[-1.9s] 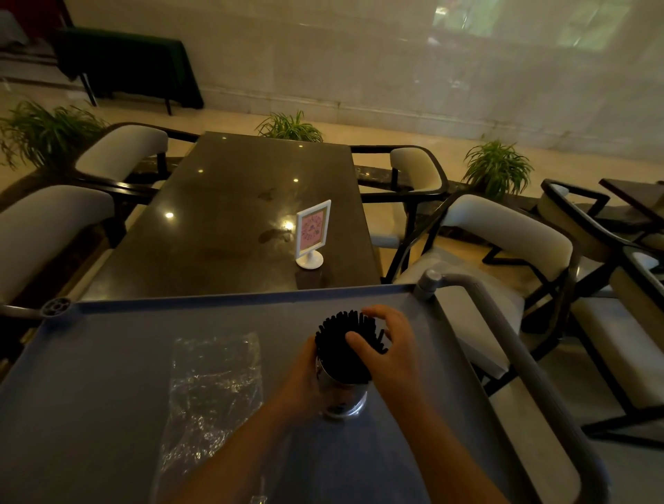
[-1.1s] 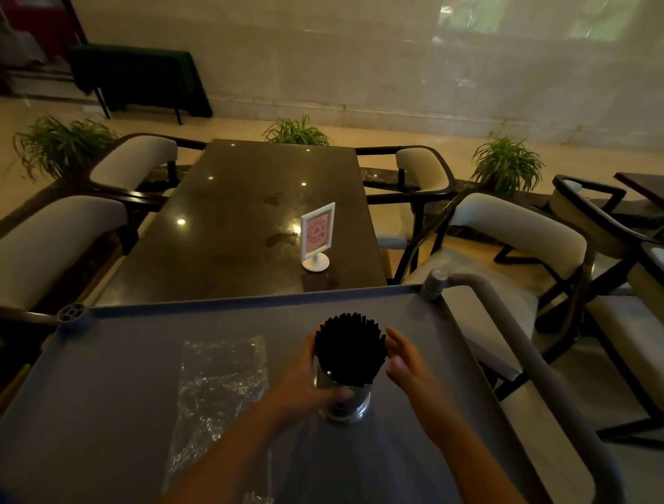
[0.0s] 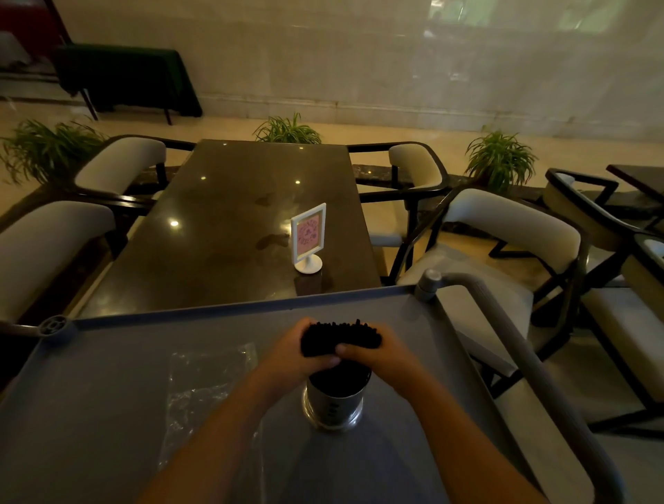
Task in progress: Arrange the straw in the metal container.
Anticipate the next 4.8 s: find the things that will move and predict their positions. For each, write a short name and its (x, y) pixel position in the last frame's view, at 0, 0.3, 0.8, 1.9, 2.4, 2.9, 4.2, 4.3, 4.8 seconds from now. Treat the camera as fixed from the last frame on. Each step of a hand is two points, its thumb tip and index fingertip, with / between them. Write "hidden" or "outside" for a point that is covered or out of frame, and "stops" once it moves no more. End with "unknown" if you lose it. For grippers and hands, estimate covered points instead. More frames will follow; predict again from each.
bunch of black straws: (340, 348) (340, 352) (339, 348) (340, 348) (406, 302) (376, 314) (323, 382) (335, 367) (394, 380)
left hand: (336, 361)/(328, 336) (340, 370)/(342, 335) (343, 360)/(339, 334) (344, 373)/(335, 339) (340, 359)/(326, 321) (368, 403)/(362, 356) (356, 390)/(343, 423) (359, 396)/(352, 412) (379, 432)/(367, 417)
right hand: (335, 351)/(336, 337) (332, 354)/(334, 329) (332, 351)/(337, 326) (352, 322)/(349, 327) (415, 253)/(406, 261) (441, 275)/(436, 287) (367, 376)/(341, 378) (355, 388)/(337, 365) (406, 339)/(394, 356)

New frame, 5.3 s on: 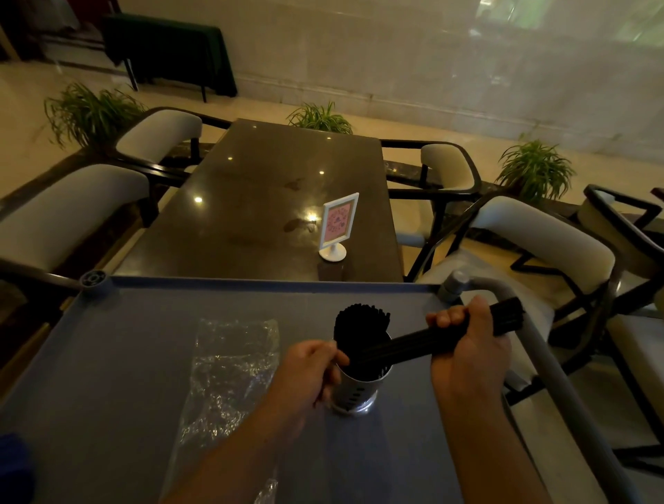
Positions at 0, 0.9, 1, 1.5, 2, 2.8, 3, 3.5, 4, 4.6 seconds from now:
bunch of black straws: (431, 340) (387, 348) (382, 348) (367, 340) (359, 341) (356, 343) (362, 339) (366, 334) stops
left hand: (331, 343)/(343, 362) (377, 391)/(359, 330) (377, 392)/(360, 331) (361, 376)/(359, 319) (364, 344)/(360, 327) (351, 360)/(354, 328) (359, 355)/(362, 325) (362, 347)/(361, 323) (301, 323)/(296, 289) (161, 364)/(161, 395)
right hand: (473, 300)/(465, 309) (378, 343)/(391, 338) (371, 351)/(382, 345) (364, 352)/(371, 322) (354, 358)/(361, 318) (349, 349)/(357, 329) (354, 340)/(363, 322) (358, 336)/(366, 320) (376, 346)/(394, 299) (270, 375)/(263, 382)

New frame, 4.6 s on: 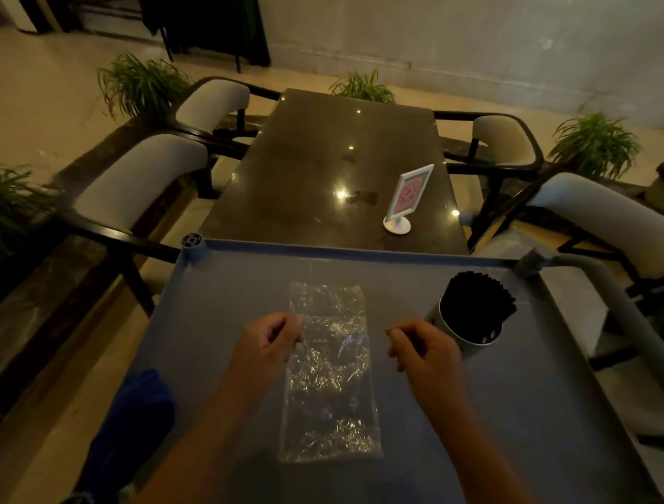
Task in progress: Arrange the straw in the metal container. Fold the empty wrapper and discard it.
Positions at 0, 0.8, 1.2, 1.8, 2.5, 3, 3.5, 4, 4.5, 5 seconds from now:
clear plastic wrapper: (330, 369) (328, 369) (330, 358) (345, 317) (358, 336) (361, 329) (358, 323) (371, 335) (370, 332) (369, 340)
left hand: (300, 316)/(302, 343) (295, 372)/(284, 371) (289, 358)/(287, 365) (293, 318)/(306, 331) (296, 312)/(306, 312) (320, 323)/(307, 294) (317, 320)/(322, 326) (307, 308)/(322, 286) (296, 307)/(316, 324) (333, 353)/(333, 316)
right hand: (392, 333)/(388, 338) (358, 371)/(369, 387) (370, 361)/(376, 362) (390, 317)/(387, 321) (418, 307)/(412, 312) (397, 321)/(407, 271) (397, 321)/(389, 320) (424, 310)/(408, 295) (425, 301)/(405, 320) (401, 330)/(394, 285)

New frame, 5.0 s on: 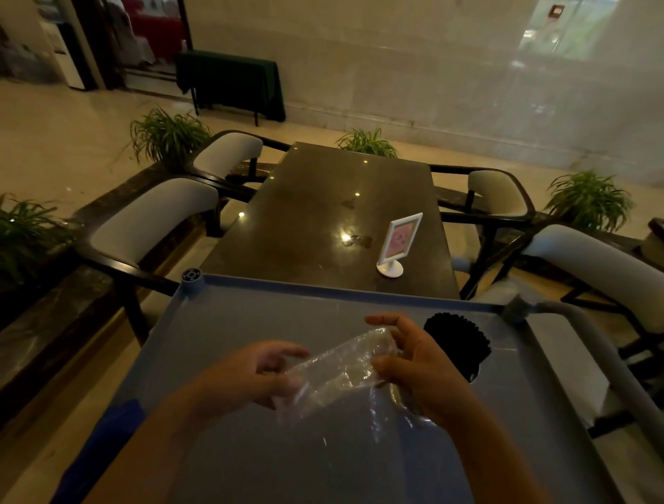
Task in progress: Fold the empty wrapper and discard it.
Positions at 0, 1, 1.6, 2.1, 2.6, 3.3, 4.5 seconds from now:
clear plastic wrapper: (339, 374) (330, 361) (343, 360) (344, 351) (343, 369) (322, 335) outside
left hand: (304, 385)/(310, 350) (328, 358)/(332, 329) (322, 352)/(333, 344) (318, 341)/(328, 330) (301, 335)/(321, 349) (306, 325)/(286, 310) outside
right hand: (373, 366)/(366, 321) (340, 357)/(338, 354) (359, 355)/(359, 362) (383, 343)/(365, 325) (385, 356)/(374, 355) (352, 357)/(321, 350) outside

